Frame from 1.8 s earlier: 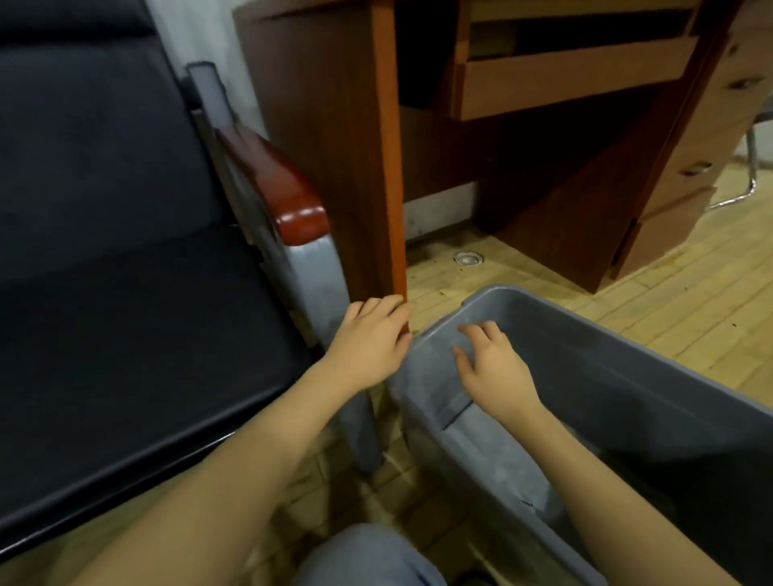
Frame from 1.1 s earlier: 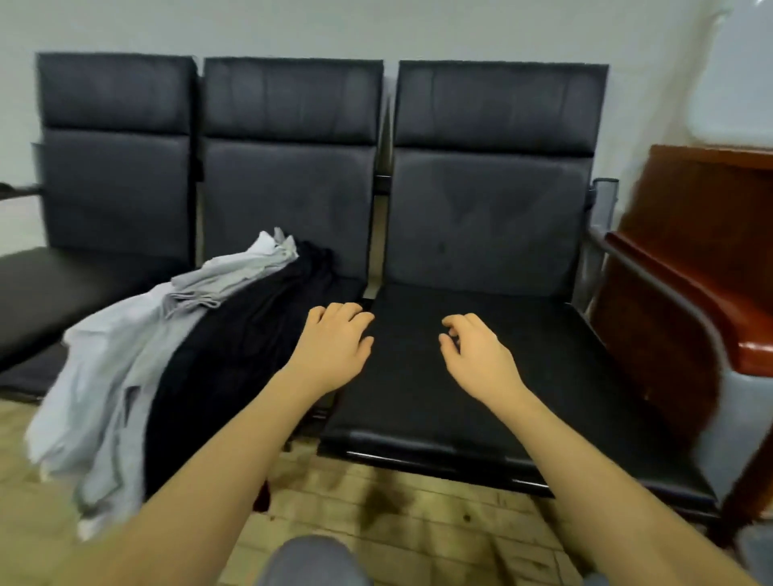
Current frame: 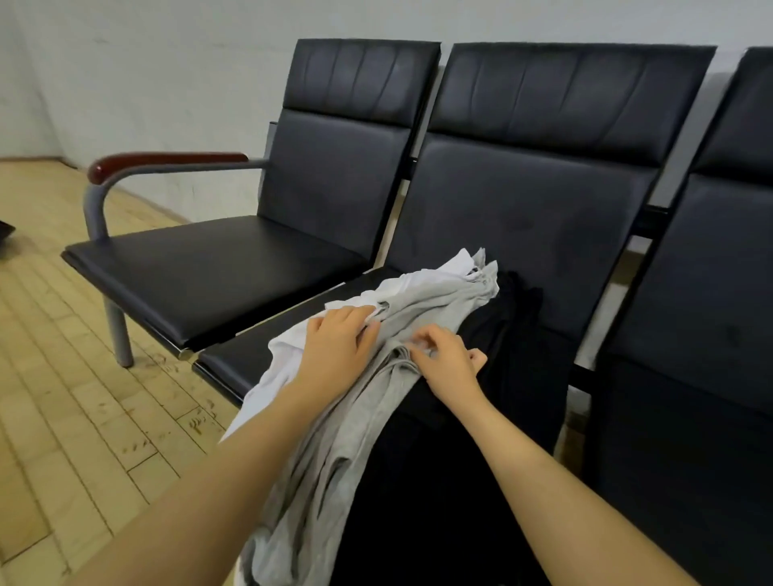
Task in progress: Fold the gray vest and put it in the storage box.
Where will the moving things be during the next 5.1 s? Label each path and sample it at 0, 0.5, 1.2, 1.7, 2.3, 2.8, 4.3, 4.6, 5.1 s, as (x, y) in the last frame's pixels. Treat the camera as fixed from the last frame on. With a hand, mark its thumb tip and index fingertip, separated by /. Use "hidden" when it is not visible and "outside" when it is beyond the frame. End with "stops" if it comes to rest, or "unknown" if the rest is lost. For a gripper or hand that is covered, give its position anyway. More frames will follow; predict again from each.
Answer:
gray vest: (368, 399) (399, 378) (465, 387) (677, 420) outside outside outside outside outside
left hand: (375, 322)/(374, 315) (417, 342)/(414, 330) (442, 406)/(436, 399) (632, 336)/(582, 315) outside outside outside outside outside
right hand: (406, 339)/(407, 339) (475, 328)/(469, 331) (553, 392)/(557, 407) (763, 355)/(742, 374) outside outside outside outside outside

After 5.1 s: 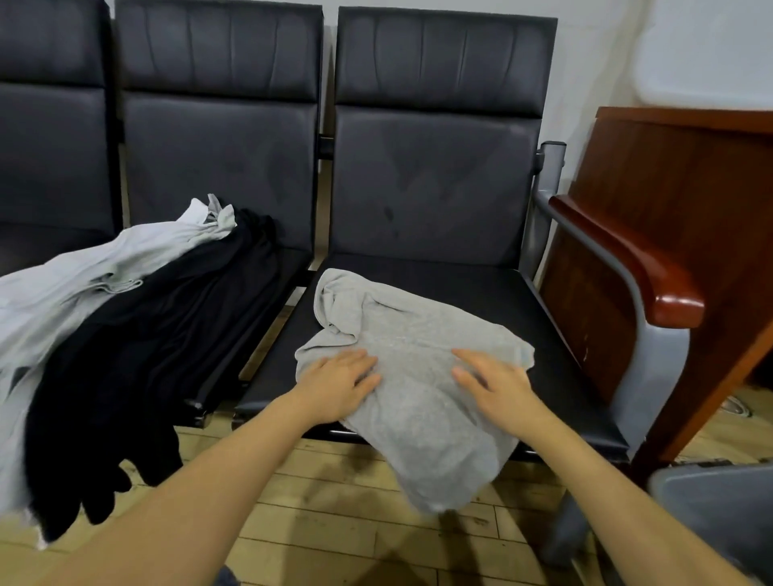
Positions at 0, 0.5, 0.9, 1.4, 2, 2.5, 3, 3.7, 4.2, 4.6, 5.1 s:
gray vest: (413, 377) (410, 371) (399, 366) (402, 347) (402, 375) (399, 358) (406, 357) (398, 360) (395, 363) (383, 372) (377, 322)
left hand: (379, 372)/(377, 352) (371, 338)/(364, 338) (339, 358)/(329, 361) (323, 344)/(316, 349) (413, 336)/(404, 329) (482, 377)/(472, 370) (417, 334)/(409, 347) (408, 333)/(401, 344) (384, 344)/(384, 349) (330, 349)/(334, 338) (330, 181)/(337, 182)
right hand: (454, 366)/(449, 350) (440, 347)/(438, 330) (421, 344)/(420, 337) (365, 376)/(366, 374) (460, 354)/(453, 346) (486, 362)/(480, 358) (462, 355)/(471, 350) (479, 343)/(458, 339) (464, 353)/(459, 355) (462, 345)/(456, 339) (510, 193)/(498, 193)

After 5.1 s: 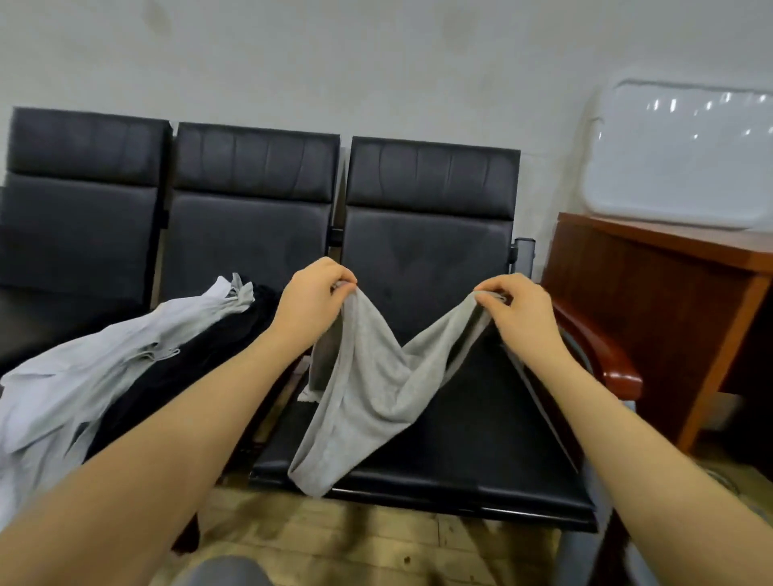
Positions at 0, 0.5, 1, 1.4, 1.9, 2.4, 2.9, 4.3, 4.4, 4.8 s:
gray vest: (380, 387) (407, 339) (430, 343) (429, 345) (438, 382) (450, 448) (424, 456) (414, 417) (414, 425) (416, 447)
left hand: (349, 280)/(353, 280) (355, 160)/(363, 157) (355, 157)/(366, 151) (351, 167)/(338, 180) (340, 231)/(332, 237) (360, 311)/(353, 309) (359, 348)/(362, 351) (349, 316)/(343, 330) (344, 331)/(338, 347) (327, 388)/(315, 428)
right hand: (479, 292)/(471, 292) (550, 162)/(540, 165) (597, 153)/(573, 160) (580, 237)/(585, 232) (613, 238)/(607, 248) (556, 328)/(562, 324) (504, 367)/(503, 368) (495, 348)/(492, 347) (495, 365)/(491, 363) (501, 432)/(495, 435)

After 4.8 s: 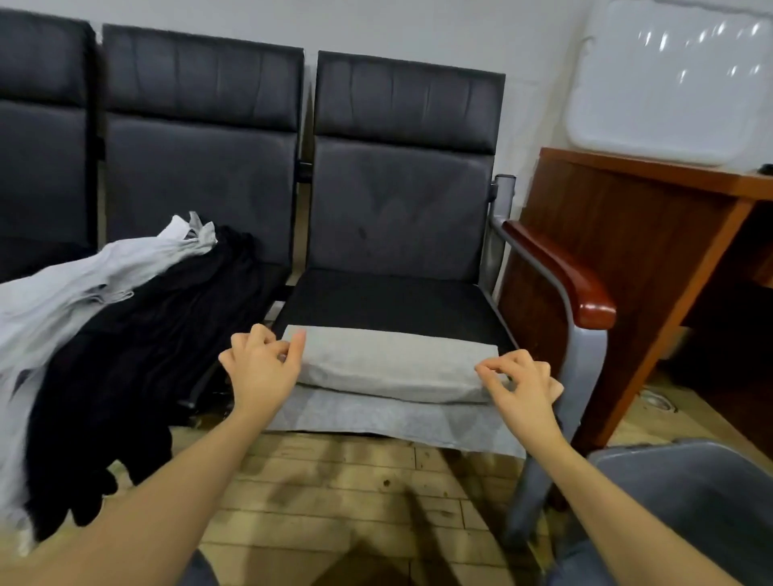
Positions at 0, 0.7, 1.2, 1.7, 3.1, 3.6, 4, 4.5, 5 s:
gray vest: (396, 384) (388, 364) (387, 364) (372, 362) (430, 376) (424, 380) (420, 380) (415, 359) (413, 358)
left hand: (301, 329)/(291, 370) (365, 364)/(352, 339) (312, 340)/(296, 317) (301, 305)/(303, 284) (425, 316)/(426, 308) (413, 334)/(416, 318) (411, 332)/(416, 319) (395, 351)/(399, 332) (399, 372)/(396, 347)
right hand: (480, 366)/(474, 369) (440, 364)/(440, 347) (403, 350)/(398, 333) (368, 349)/(370, 331) (463, 329)/(469, 326) (460, 321)/(466, 303) (432, 335)/(445, 322) (406, 340)/(402, 335) (417, 351)/(418, 351)

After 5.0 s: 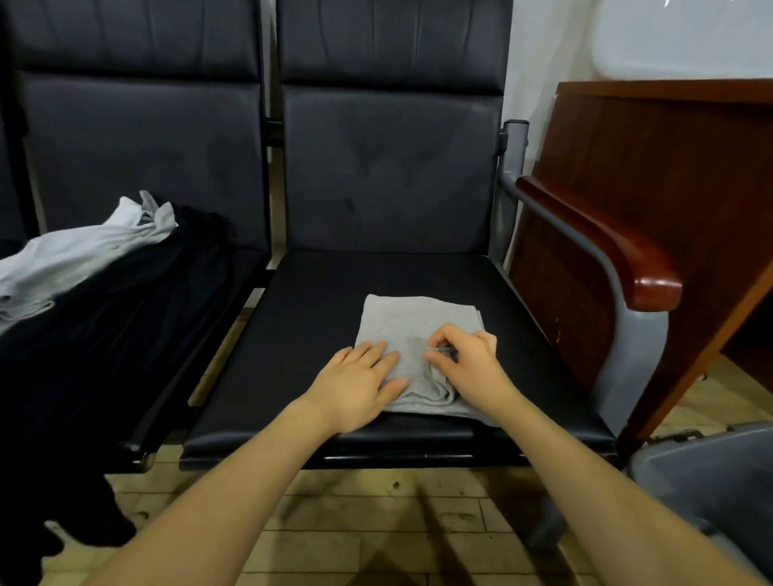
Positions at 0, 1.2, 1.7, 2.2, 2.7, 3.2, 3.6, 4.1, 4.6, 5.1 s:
gray vest: (420, 359) (433, 402) (423, 393) (499, 369) outside outside outside outside hidden hidden
left hand: (404, 380)/(398, 345) (390, 354)/(382, 331) (380, 347)/(380, 322) (464, 308)/(464, 279) outside outside outside outside (581, 367)/(586, 334) (187, 303)/(199, 280)
right hand: (425, 350)/(426, 350) (478, 360)/(472, 362) (463, 362)/(446, 341) (574, 343)/(564, 310) outside outside outside outside (650, 402)/(641, 388) (292, 296)/(296, 278)

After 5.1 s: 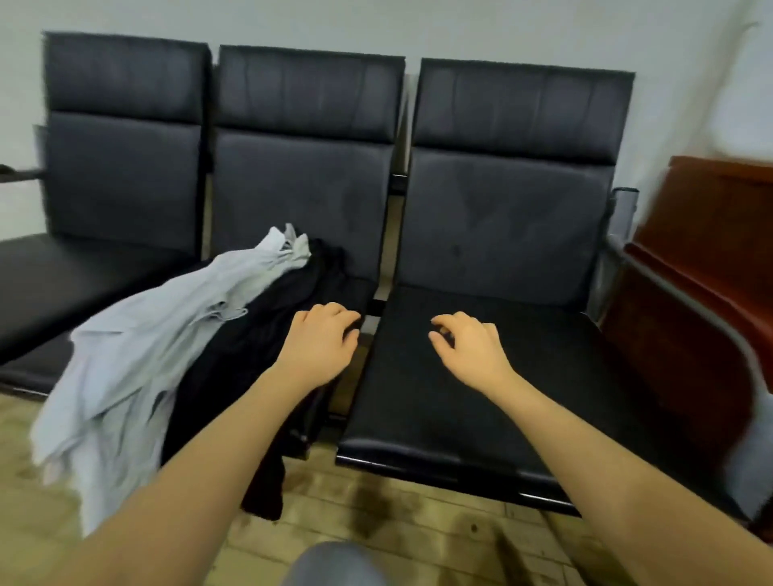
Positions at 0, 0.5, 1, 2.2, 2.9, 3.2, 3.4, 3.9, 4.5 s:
gray vest: (181, 350) (181, 350) (172, 335) (319, 304) (525, 390) (552, 362) (541, 387) (523, 444) (511, 428)
left hand: (356, 325)/(361, 307) (209, 319)/(201, 304) (190, 308)/(196, 307) (381, 245)/(380, 240) (569, 287)/(570, 285) (578, 245)/(582, 265) (567, 270)/(559, 261) (510, 400)/(492, 370) (485, 374)/(466, 346)
right hand: (431, 330)/(431, 315) (242, 301)/(243, 293) (231, 293)/(230, 300) (481, 245)/(471, 245) (652, 315)/(638, 311) (652, 275)/(642, 271) (619, 298)/(612, 292) (537, 410)/(532, 380) (532, 379)/(528, 359)

